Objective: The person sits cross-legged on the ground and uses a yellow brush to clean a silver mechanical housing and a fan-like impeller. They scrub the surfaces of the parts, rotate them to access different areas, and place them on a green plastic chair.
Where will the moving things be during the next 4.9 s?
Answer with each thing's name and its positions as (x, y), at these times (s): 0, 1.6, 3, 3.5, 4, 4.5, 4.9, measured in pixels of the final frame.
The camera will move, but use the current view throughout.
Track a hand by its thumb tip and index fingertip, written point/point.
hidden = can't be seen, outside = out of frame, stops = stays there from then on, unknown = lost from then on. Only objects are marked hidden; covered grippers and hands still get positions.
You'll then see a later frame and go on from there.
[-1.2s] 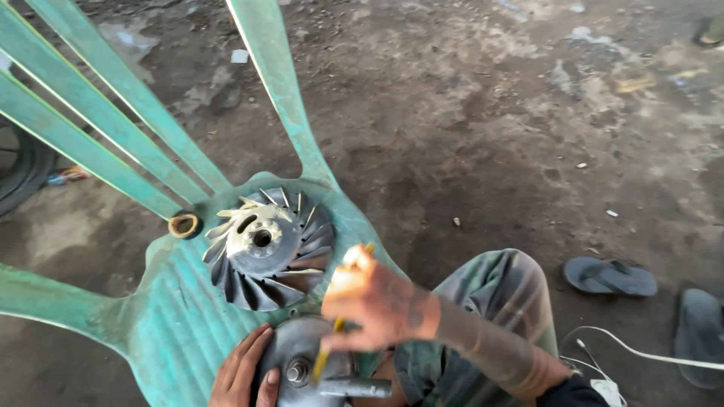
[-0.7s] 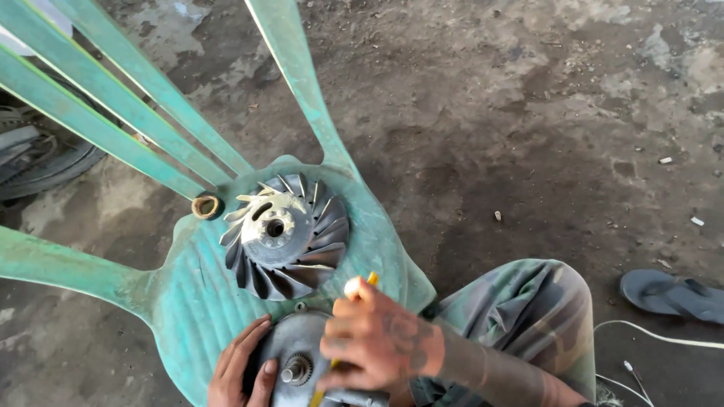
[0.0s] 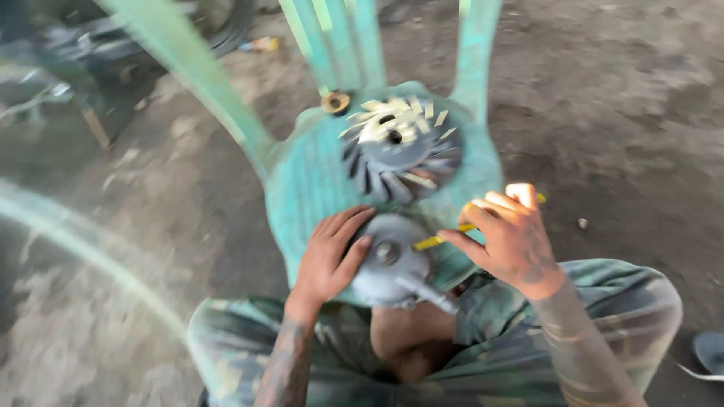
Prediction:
silver round metal housing with spout: (390, 262) (399, 251) (386, 264) (395, 267) (343, 402) outside outside
yellow brush: (466, 227) hidden (479, 228) (527, 286) (511, 398) outside outside
left hand: (367, 239)/(373, 212) (375, 230)/(376, 203) (360, 243)/(366, 213) (403, 252)/(412, 229) (334, 390)/(358, 341) outside outside

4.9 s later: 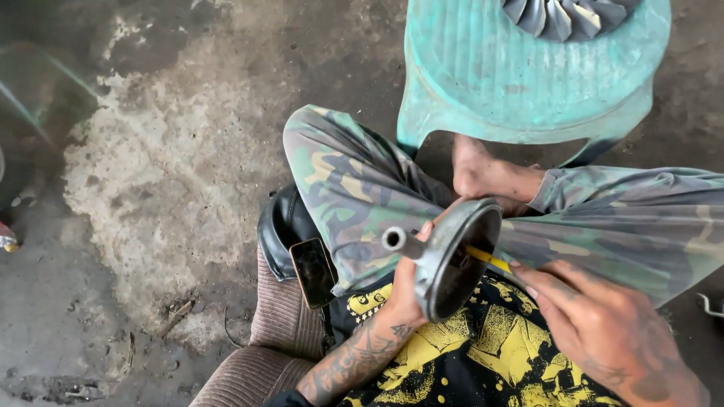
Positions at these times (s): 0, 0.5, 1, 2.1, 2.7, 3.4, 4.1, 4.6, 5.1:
silver round metal housing with spout: (457, 259) (485, 266) (481, 261) (495, 264) (491, 258) (489, 256) stops
yellow brush: (493, 260) (563, 278) (576, 264) (565, 248) (563, 233) (550, 249) (545, 251) (544, 247) (542, 238)
left hand: (463, 267)/(477, 213) (468, 237)/(500, 225) (458, 226)/(513, 236) (489, 235)/(524, 243) (497, 232)/(528, 241) (492, 230)/(521, 240) (495, 237)/(519, 242) (487, 229)/(515, 237) (481, 218)/(507, 226)
right hand: (538, 299)/(518, 270) (576, 290)/(563, 275) (580, 269)/(578, 256) (552, 259)/(550, 249) (549, 240)/(545, 235) (539, 254)/(536, 248) (537, 253)/(531, 251) (537, 248)/(533, 248) (536, 239)/(531, 232)

